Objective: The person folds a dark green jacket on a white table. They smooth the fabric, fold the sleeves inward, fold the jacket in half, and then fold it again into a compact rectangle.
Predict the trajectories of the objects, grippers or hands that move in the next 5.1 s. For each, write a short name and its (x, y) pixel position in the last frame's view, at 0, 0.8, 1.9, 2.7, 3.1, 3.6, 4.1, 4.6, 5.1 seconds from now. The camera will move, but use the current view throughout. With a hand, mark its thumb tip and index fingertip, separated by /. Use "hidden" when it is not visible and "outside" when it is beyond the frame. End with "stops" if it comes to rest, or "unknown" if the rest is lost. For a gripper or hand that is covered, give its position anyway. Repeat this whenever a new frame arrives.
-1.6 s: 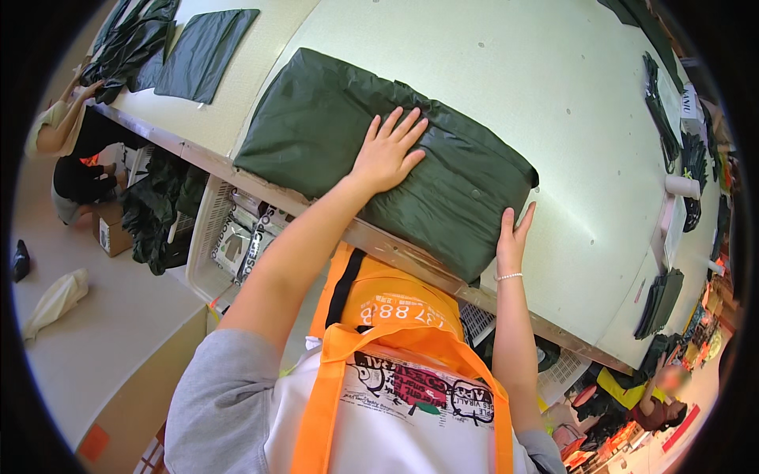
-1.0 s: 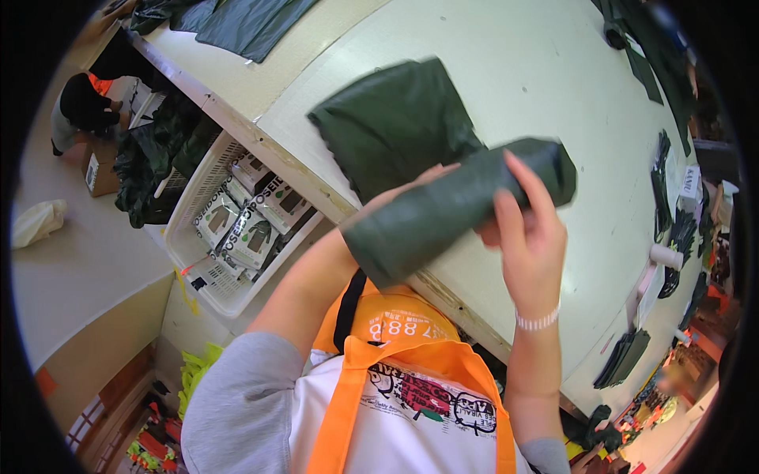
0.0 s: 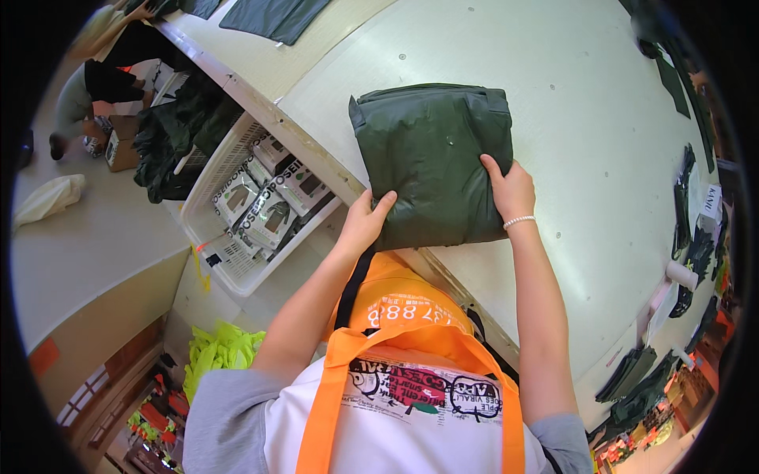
dark green jacket: (433, 166) (444, 146) (430, 182) (428, 175) (403, 209) (398, 82) (373, 82) (495, 166) (400, 192)
dark green pouch with printed label: (273, 15) (273, 15) (273, 15) (273, 15) (273, 15) (273, 15) outside (352, 78) (353, 73)
left hand: (395, 191)/(387, 186) (399, 95)/(360, 58) (398, 213)/(391, 158) (390, 196)/(340, 178) (370, 260)/(335, 237) (375, 138)/(367, 131) (325, 9)/(314, 3) (370, 140)/(371, 119) (374, 118)/(369, 112)
right hand: (484, 158)/(507, 166) (498, 99)/(532, 86) (499, 171)/(508, 178) (470, 173)/(506, 167) (435, 231)/(490, 211) (346, 131)/(397, 87) (374, 131)/(393, 85) (487, 187)/(509, 172) (401, 248)/(420, 198)

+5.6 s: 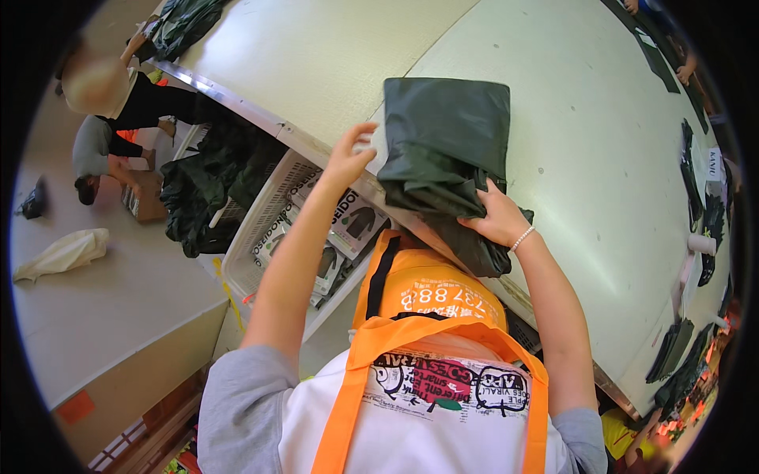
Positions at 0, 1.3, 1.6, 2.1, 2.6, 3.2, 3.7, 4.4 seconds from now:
dark green jacket: (448, 201) (455, 205) (495, 209) (453, 173) (467, 189) (453, 197) (479, 150) (498, 156)
dark green pouch with printed label: (447, 128) (443, 169) (483, 149) (457, 127) (447, 125) (475, 123) (513, 101) (560, 156)
left hand: (376, 146)/(375, 126) (495, 233)/(492, 233) (429, 215)/(430, 164) (449, 196)/(453, 184) (463, 204)/(464, 191) (449, 205)/(459, 200) (464, 175)/(472, 174) (498, 161)/(547, 154)
right hand: (461, 222)/(468, 191) (466, 199)/(466, 182) (508, 160)/(515, 147) (483, 149)/(495, 138) (484, 148)/(481, 142) (450, 134)/(458, 114) (498, 220)/(492, 225) (480, 203)/(472, 173)

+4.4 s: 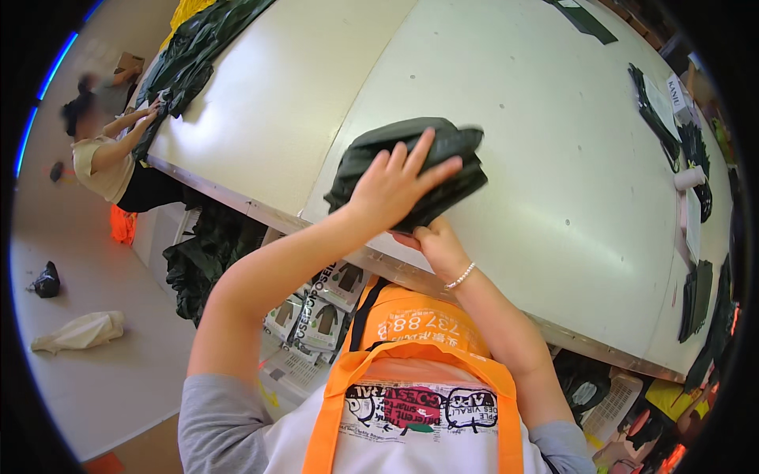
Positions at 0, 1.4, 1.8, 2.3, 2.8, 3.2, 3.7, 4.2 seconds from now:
dark green jacket: (415, 178) (471, 228) (475, 208) (507, 231) hidden hidden hidden hidden
dark green pouch with printed label: (397, 154) (445, 181) (452, 181) (474, 205) (483, 219) (478, 213) (481, 213) (481, 223)
left hand: (414, 182)/(454, 158) (465, 226)/(485, 220) (473, 215)/(497, 206) (491, 262)/(507, 237) (490, 276)/(499, 271) (498, 285)/(511, 271) (511, 258)/(528, 219) (520, 263)/(528, 225)
right hand: (415, 226)/(403, 202) (493, 245)/(490, 240) (446, 258)/(444, 257) (496, 269)/(498, 267) (507, 281)/(509, 280) (519, 283)/(522, 285) (516, 269)/(526, 268) (531, 271)/(531, 263)

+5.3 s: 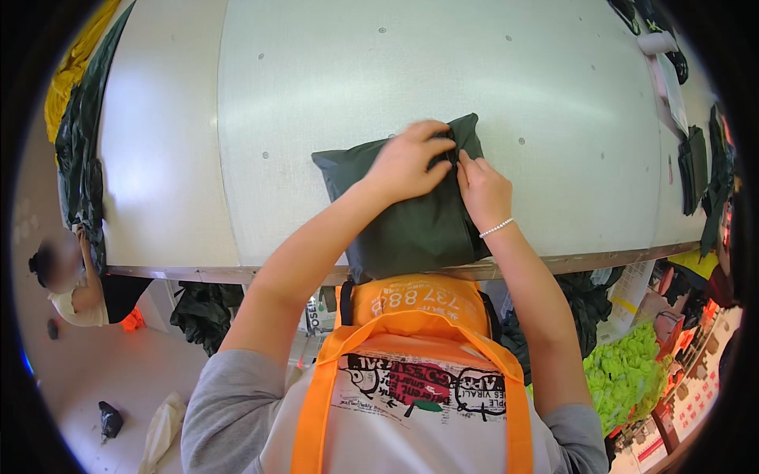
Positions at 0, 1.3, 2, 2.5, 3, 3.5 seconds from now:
dark green pouch with printed label: (407, 201) (412, 199) (486, 187) (487, 199) (439, 216) (409, 236)
left hand: (443, 163)/(441, 136) (437, 117)/(429, 120) (532, 285)/(527, 274) (432, 213)/(404, 195) (407, 265)/(394, 258) (369, 299)/(336, 328)
right hand: (460, 164)/(461, 154) (457, 161)/(461, 161) (508, 248)/(494, 239) (507, 245)/(503, 237) (484, 233)/(491, 219) (464, 232)/(450, 213)

